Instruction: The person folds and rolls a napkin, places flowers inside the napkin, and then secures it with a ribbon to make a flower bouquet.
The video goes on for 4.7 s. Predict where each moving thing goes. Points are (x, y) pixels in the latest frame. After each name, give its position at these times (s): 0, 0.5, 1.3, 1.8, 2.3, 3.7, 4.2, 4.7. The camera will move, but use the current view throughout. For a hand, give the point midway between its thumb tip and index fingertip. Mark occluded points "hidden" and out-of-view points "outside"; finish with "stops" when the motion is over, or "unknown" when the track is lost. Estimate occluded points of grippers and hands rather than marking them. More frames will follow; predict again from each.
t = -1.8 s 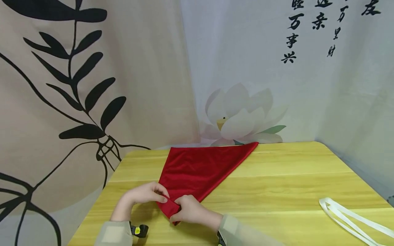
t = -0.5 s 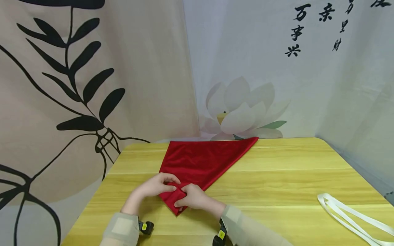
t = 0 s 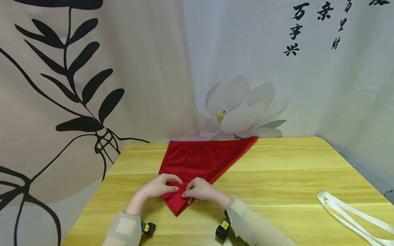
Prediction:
left hand: (177, 186) (171, 187) (170, 191) (173, 198) stops
right hand: (181, 197) (184, 200) (184, 202) (186, 202) (182, 205) (179, 212) (179, 207) (181, 204)

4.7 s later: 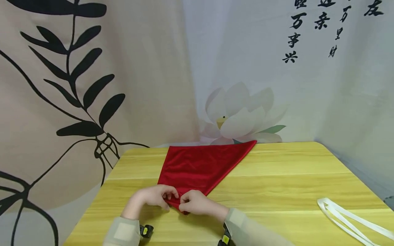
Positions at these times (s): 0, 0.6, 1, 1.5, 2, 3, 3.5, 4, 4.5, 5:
left hand: (170, 204) (169, 198) (171, 195) (174, 189) (180, 184) (185, 185) (189, 193) (189, 196) (184, 193) (180, 193)
right hand: (181, 210) (182, 208) (180, 207) (183, 202) (190, 195) (197, 193) (201, 193) (198, 191) (198, 197) (197, 198)

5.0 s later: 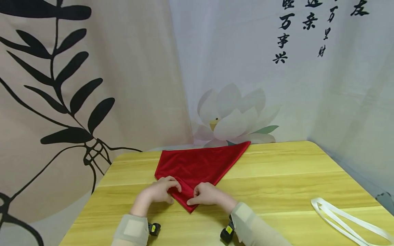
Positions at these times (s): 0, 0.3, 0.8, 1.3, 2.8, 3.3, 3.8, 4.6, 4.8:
red cloth napkin: (195, 169) (195, 168) (197, 166) (196, 166) (201, 164) stops
left hand: (173, 198) (173, 196) (173, 191) (174, 189) (182, 181) (189, 186) (192, 190) (192, 189) (190, 186)
right hand: (190, 202) (188, 204) (186, 203) (191, 200) (201, 185) (205, 186) (208, 182) (201, 191) (201, 191)

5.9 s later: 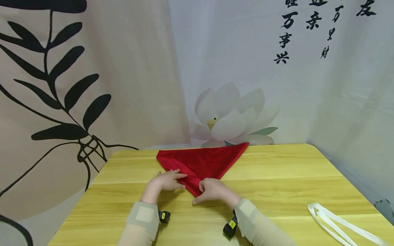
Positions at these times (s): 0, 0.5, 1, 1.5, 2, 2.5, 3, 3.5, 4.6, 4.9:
left hand: (182, 182) (185, 184) (187, 182) (185, 183) (184, 181) (182, 180) (184, 175) (180, 170) (182, 165) (183, 164)
right hand: (195, 197) (199, 193) (199, 192) (201, 191) (202, 191) (202, 187) (204, 184) (205, 182) (209, 182) (211, 182)

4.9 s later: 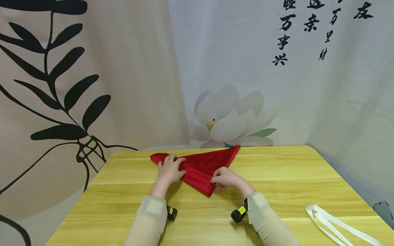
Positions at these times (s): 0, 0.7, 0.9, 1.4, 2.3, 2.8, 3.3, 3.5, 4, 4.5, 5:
right hand: (209, 183) (213, 183) (213, 181) (209, 180) (214, 180) (215, 179) (203, 185) stops

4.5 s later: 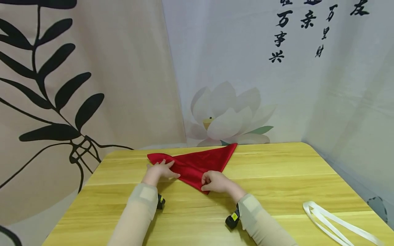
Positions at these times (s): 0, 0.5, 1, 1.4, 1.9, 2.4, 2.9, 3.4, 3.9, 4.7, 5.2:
left hand: (173, 168) (172, 166) (173, 168) (188, 178) (190, 181) (186, 180) (185, 177) (182, 177) (176, 174) (173, 170) (175, 166)
right hand: (199, 187) (199, 187) (198, 190) (200, 193) (202, 189) (203, 187) (199, 188) (206, 183) (207, 182) (206, 179) (207, 176)

